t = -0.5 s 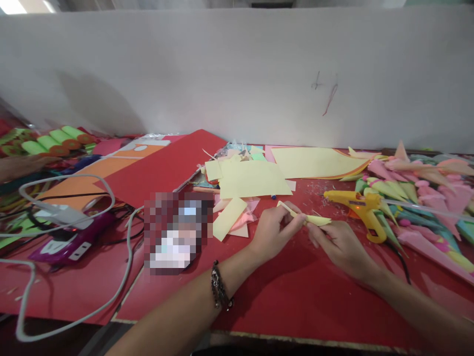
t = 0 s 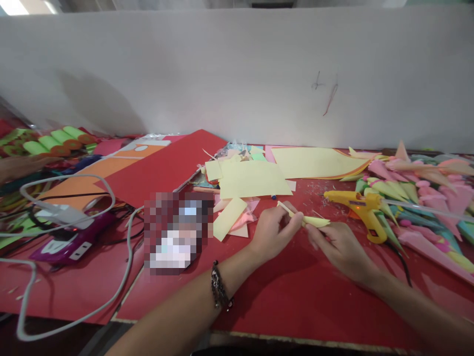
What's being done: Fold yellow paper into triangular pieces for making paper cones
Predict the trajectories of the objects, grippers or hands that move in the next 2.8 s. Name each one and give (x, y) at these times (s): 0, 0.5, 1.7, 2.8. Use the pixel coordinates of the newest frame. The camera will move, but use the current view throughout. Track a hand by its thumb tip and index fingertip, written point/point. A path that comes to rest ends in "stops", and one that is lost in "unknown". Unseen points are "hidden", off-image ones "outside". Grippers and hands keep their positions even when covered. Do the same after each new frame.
left hand: (301, 214)/(298, 226) (294, 210)/(285, 232) (293, 207)/(284, 238) (297, 207)/(287, 219)
right hand: (307, 226)/(318, 247) (304, 228)/(317, 252) (304, 232)/(293, 224) (306, 224)/(308, 246)

